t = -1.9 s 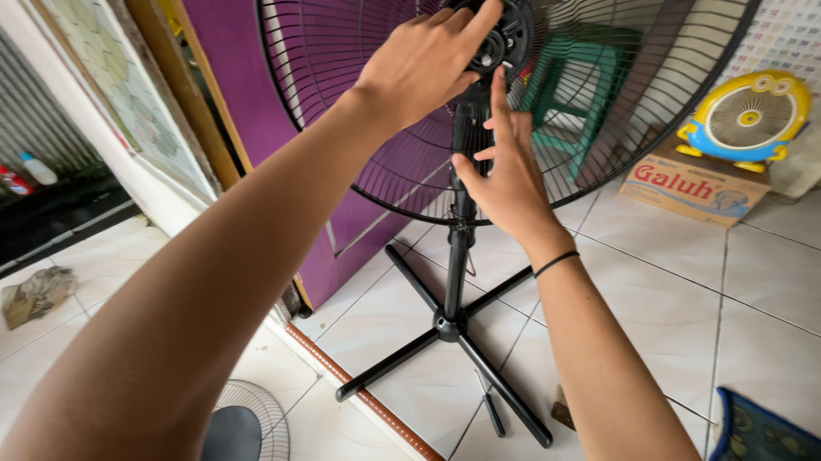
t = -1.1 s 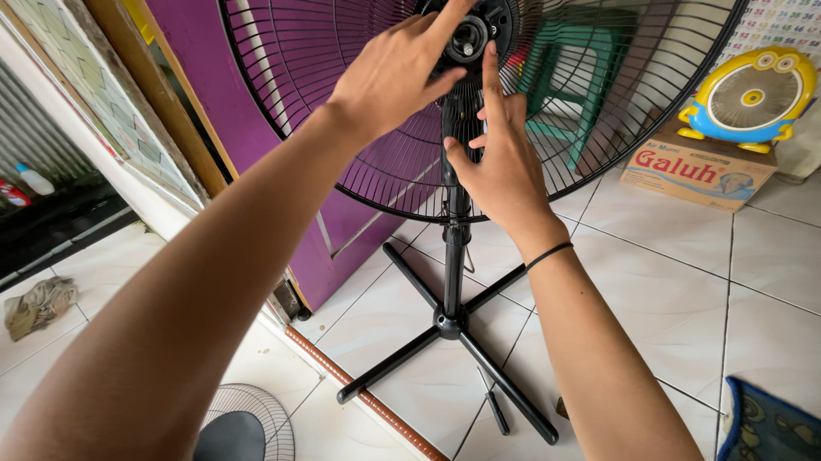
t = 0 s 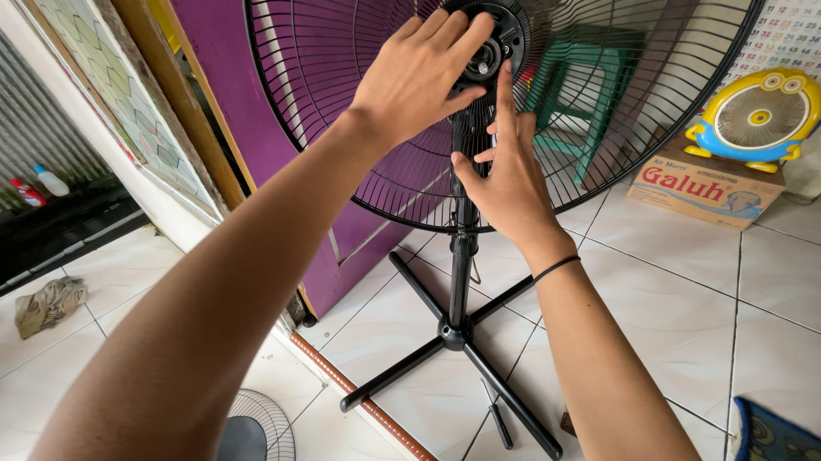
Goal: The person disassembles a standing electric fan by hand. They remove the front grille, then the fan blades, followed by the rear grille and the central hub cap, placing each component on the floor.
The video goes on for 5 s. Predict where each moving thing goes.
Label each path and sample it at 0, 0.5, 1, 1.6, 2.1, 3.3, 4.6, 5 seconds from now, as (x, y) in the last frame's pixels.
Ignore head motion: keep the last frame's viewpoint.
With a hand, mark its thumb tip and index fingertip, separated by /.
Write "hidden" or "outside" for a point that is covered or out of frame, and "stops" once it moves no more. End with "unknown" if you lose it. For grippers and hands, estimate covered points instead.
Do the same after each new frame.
left hand: (474, 91)/(483, 17) (473, 91)/(480, 25) (468, 92)/(483, 27) (470, 94)/(486, 21) (469, 95)/(486, 18) (468, 91)/(481, 20) (476, 88)/(479, 19) (467, 93)/(451, 13)
right hand: (456, 157)/(511, 68) (455, 158)/(506, 67) (455, 158)/(508, 67) (454, 159)/(507, 68) (454, 160)/(506, 69) (452, 161)/(509, 67) (457, 168)/(511, 79) (492, 130)/(528, 85)

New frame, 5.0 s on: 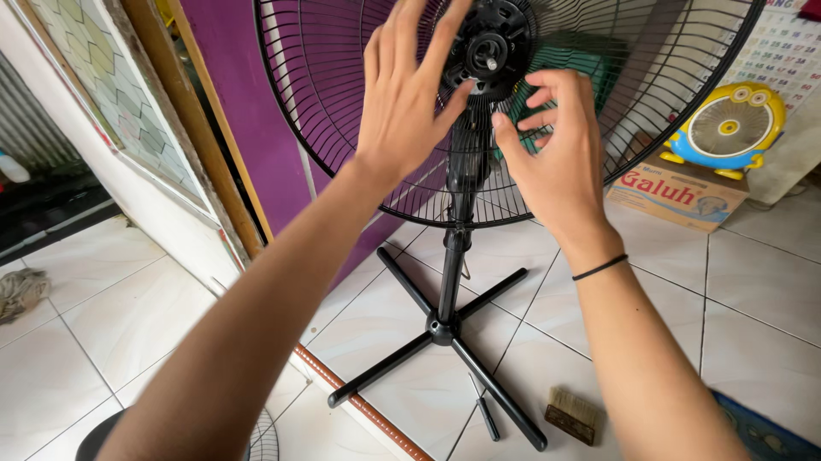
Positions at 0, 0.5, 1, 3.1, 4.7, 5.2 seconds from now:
left hand: (467, 85)/(458, 2) (461, 140)/(419, 64) (469, 142)/(447, 65) (471, 144)/(459, 64) (467, 145)/(457, 68) (465, 144)/(453, 70)
right hand: (492, 123)/(530, 79) (462, 74)/(486, 6) (471, 87)/(510, 21) (470, 79)/(489, 9) (499, 86)/(482, 33) (485, 84)/(475, 38)

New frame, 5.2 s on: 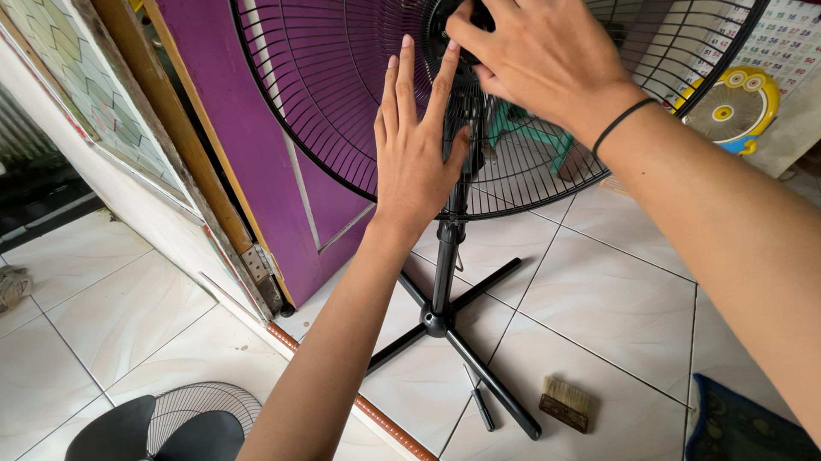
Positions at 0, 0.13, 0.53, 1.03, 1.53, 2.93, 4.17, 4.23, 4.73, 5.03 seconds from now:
left hand: (463, 129)/(451, 48) (461, 130)/(452, 49) (461, 130)/(455, 49) (446, 77)/outside (469, 66)/outside (477, 62)/outside (478, 67)/outside (475, 67)/outside (473, 68)/outside (467, 65)/outside

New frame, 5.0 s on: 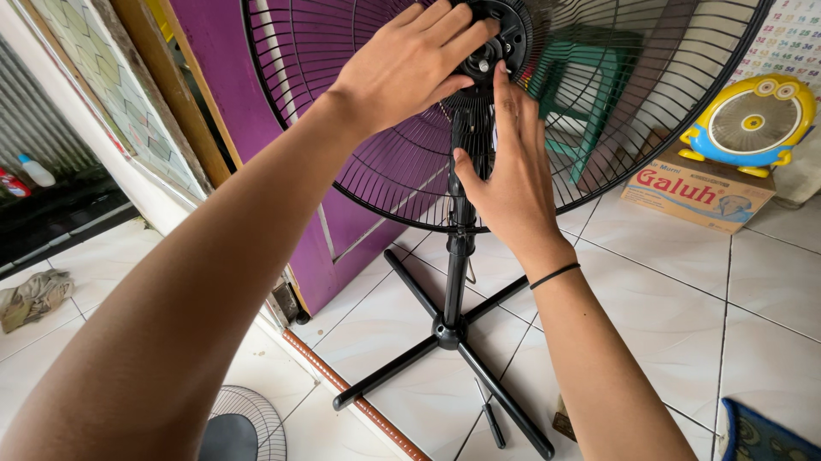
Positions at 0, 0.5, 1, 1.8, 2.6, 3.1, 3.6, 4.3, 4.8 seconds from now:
left hand: (468, 87)/(491, 19) (465, 89)/(485, 21) (467, 83)/(471, 22) (462, 83)/(482, 19) (456, 84)/(487, 19) (467, 88)/(485, 12) (467, 90)/(483, 17) (477, 97)/(481, 9) (476, 87)/(488, 9)

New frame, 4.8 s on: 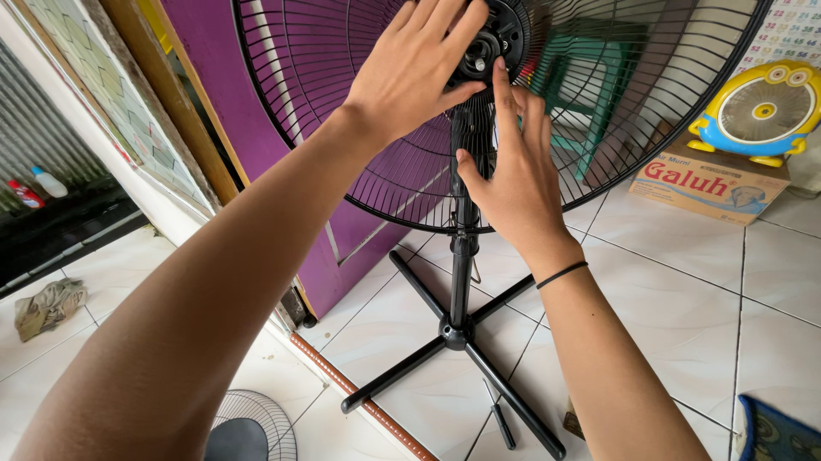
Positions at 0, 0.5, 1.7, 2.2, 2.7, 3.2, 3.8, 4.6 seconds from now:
left hand: (475, 87)/(485, 8) (473, 90)/(475, 10) (466, 88)/(489, 11) (470, 90)/(484, 15) (469, 96)/(488, 7) (472, 95)/(488, 7) (462, 88)/(493, 16) (459, 98)/(480, 36)

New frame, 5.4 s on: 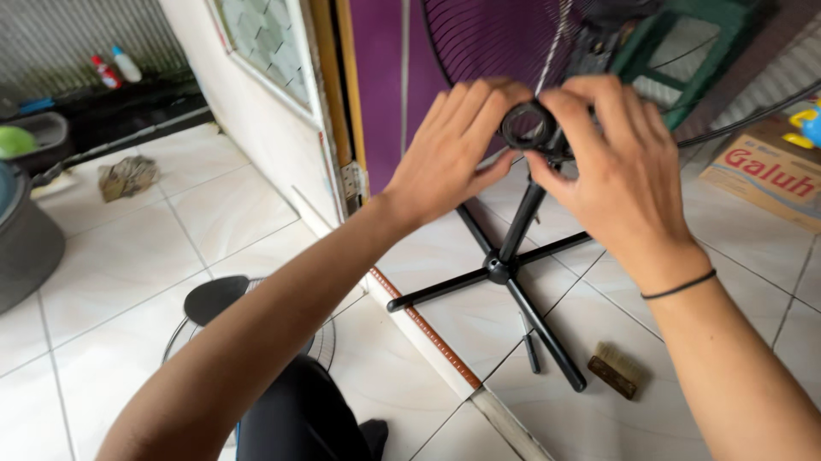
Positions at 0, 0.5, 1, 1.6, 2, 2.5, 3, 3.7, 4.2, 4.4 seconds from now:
black plastic ring nut: (527, 125) (460, 239) (441, 250) (389, 223) (379, 229) (370, 234) stops
left hand: (511, 155)/(517, 97) (436, 249)/(429, 197) (339, 204)/(330, 173) (318, 222)/(318, 211) (330, 222)/(332, 217) (332, 221)/(334, 216) (343, 213)/(346, 206) (403, 178)/(408, 160) (511, 123)/(532, 70) (521, 98)/(570, 13)
right hand: (531, 157)/(550, 101) (463, 262)/(476, 226) (448, 271)/(453, 239) (393, 239)/(399, 219) (382, 242)/(387, 224) (379, 241)/(388, 215) (396, 234)/(399, 214) (466, 219)/(465, 209) (610, 126)/(619, 99) (760, 103)/(812, 85)

